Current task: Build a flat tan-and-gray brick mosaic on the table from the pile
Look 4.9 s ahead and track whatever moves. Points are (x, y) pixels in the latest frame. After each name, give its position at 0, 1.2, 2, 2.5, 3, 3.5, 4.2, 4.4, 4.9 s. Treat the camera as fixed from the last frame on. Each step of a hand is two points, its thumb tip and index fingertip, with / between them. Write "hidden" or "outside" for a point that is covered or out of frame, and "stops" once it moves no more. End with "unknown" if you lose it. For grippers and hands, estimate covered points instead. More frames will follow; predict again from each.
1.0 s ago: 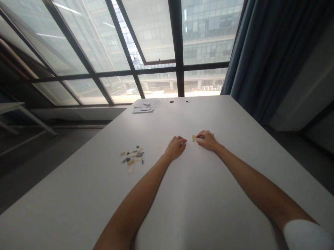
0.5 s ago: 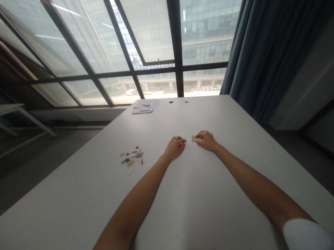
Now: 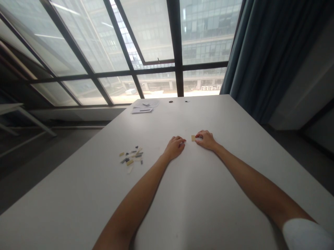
left hand: (184, 145)/(186, 141) (184, 145)/(187, 141) (184, 145)/(186, 141) (181, 142)/(184, 141) (178, 142)/(179, 141) stops
right hand: (196, 140)/(196, 138) (196, 140)/(196, 138) (196, 140)/(195, 138) (197, 129)/(196, 129) (181, 156)/(186, 158) stops

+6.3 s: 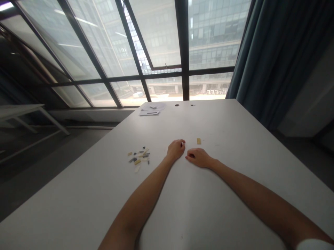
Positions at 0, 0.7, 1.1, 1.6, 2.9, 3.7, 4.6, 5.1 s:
left hand: (183, 144)/(185, 143) (183, 145)/(185, 143) (183, 145)/(185, 143) (183, 145)/(186, 143) (183, 145)/(185, 143) (180, 136)/(182, 135) (141, 158)/(142, 157) (139, 157)/(141, 156)

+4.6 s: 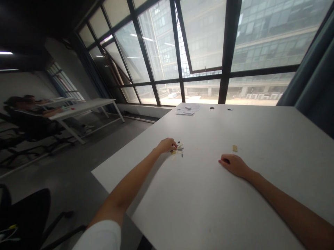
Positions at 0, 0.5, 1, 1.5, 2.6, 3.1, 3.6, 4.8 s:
narrow tan brick: hidden (176, 147) (204, 147) (221, 150) (221, 150) (221, 150) stops
left hand: (176, 149)/(176, 148) (175, 147)/(176, 148) (199, 146)/(200, 147) (216, 150)/(218, 151) (218, 146)/(219, 146) (218, 146)/(219, 146) (220, 148)/(220, 147) (221, 149)/(220, 150)
right hand: (220, 161)/(226, 165) (220, 161)/(225, 165) (220, 160)/(223, 162) (224, 152)/(223, 153) (223, 152)/(225, 155) (223, 154)/(222, 155) (222, 156)/(220, 147) (222, 158)/(222, 150)

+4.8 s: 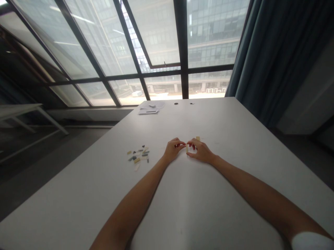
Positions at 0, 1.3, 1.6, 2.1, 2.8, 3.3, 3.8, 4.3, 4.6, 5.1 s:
narrow tan brick: (187, 149) (187, 149) (187, 149) (187, 148) (187, 149) (187, 148) (187, 148) (191, 140) (201, 128) (202, 137)
right hand: (189, 153)/(188, 146) (188, 154)/(187, 146) (188, 153)/(187, 146) (188, 154)/(187, 146) (188, 154)/(187, 147) (189, 154)/(187, 146) (189, 154)/(187, 146) (191, 144)/(192, 137) (200, 131)/(203, 125) (203, 139)/(204, 135)

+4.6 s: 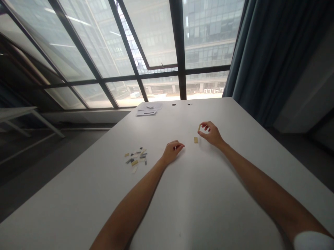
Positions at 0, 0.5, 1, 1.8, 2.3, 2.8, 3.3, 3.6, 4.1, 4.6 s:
narrow tan brick: (199, 128) (201, 138) (199, 140) stops
right hand: (198, 132)/(200, 125) (201, 140)/(202, 136) (200, 142)/(200, 138) (201, 142)/(201, 140) (201, 142)/(201, 140) (201, 142)/(201, 140) (201, 142)/(200, 141) (201, 142)/(201, 141) (201, 142)/(201, 140) (202, 136)/(203, 137)

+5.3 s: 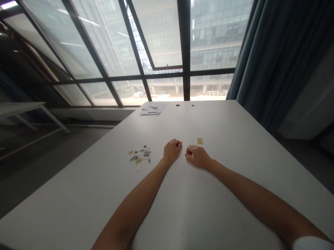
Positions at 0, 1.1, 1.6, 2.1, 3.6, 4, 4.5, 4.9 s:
left hand: (181, 143)/(180, 147) (182, 147)/(183, 148) (182, 147)/(183, 148) (182, 147)/(184, 148) (182, 147)/(184, 148) (182, 146)/(183, 147) (158, 138)/(159, 137) (141, 149)/(141, 149)

